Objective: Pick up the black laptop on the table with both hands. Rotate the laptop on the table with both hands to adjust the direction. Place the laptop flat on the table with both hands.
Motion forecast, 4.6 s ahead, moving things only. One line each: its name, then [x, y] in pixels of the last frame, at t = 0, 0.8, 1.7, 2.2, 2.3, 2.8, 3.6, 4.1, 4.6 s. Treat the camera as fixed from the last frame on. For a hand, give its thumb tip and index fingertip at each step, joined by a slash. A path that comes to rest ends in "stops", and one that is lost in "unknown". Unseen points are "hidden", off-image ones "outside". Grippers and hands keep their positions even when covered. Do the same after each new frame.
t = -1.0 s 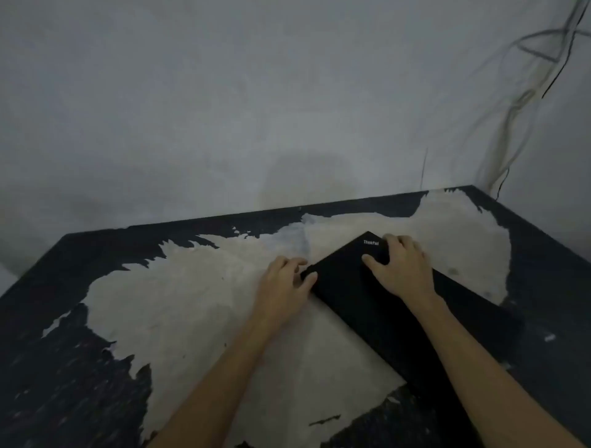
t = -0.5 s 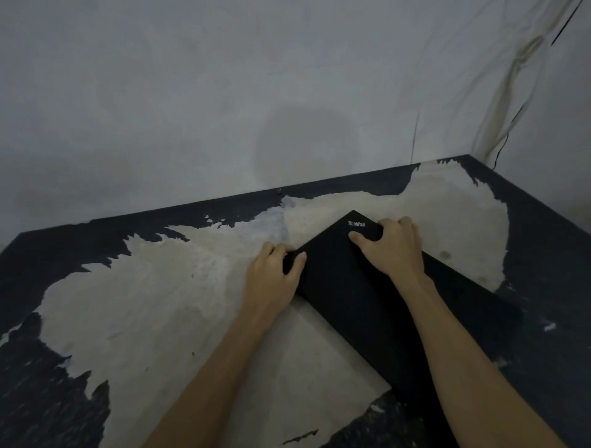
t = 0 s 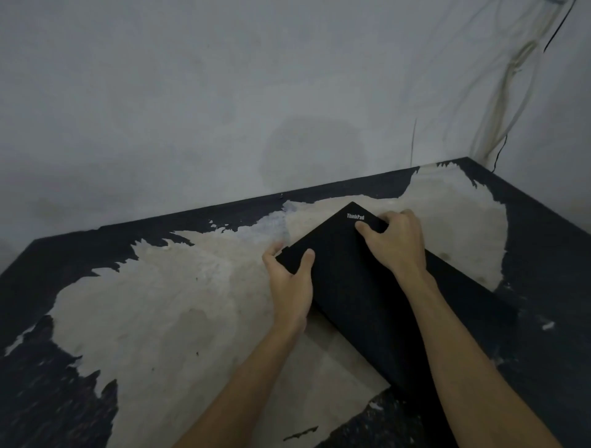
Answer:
black ThinkPad laptop: [380, 303] [315, 308] [192, 305] [169, 330] [171, 332] [171, 274] [198, 259] [229, 273] [238, 263]
left hand: [307, 248]/[282, 239] [253, 219]/[251, 213] [127, 240]/[152, 245] [129, 244]/[154, 244] [133, 245]/[158, 245] [48, 200]/[36, 195] [77, 250]/[107, 247] [140, 265]/[146, 252] [163, 257]/[174, 251]
right hand: [357, 223]/[377, 224] [331, 216]/[329, 207] [250, 195]/[260, 190] [156, 212]/[215, 220] [154, 213]/[216, 227] [225, 160]/[260, 208] [268, 208]/[287, 179] [281, 234]/[295, 210] [285, 231]/[290, 222]

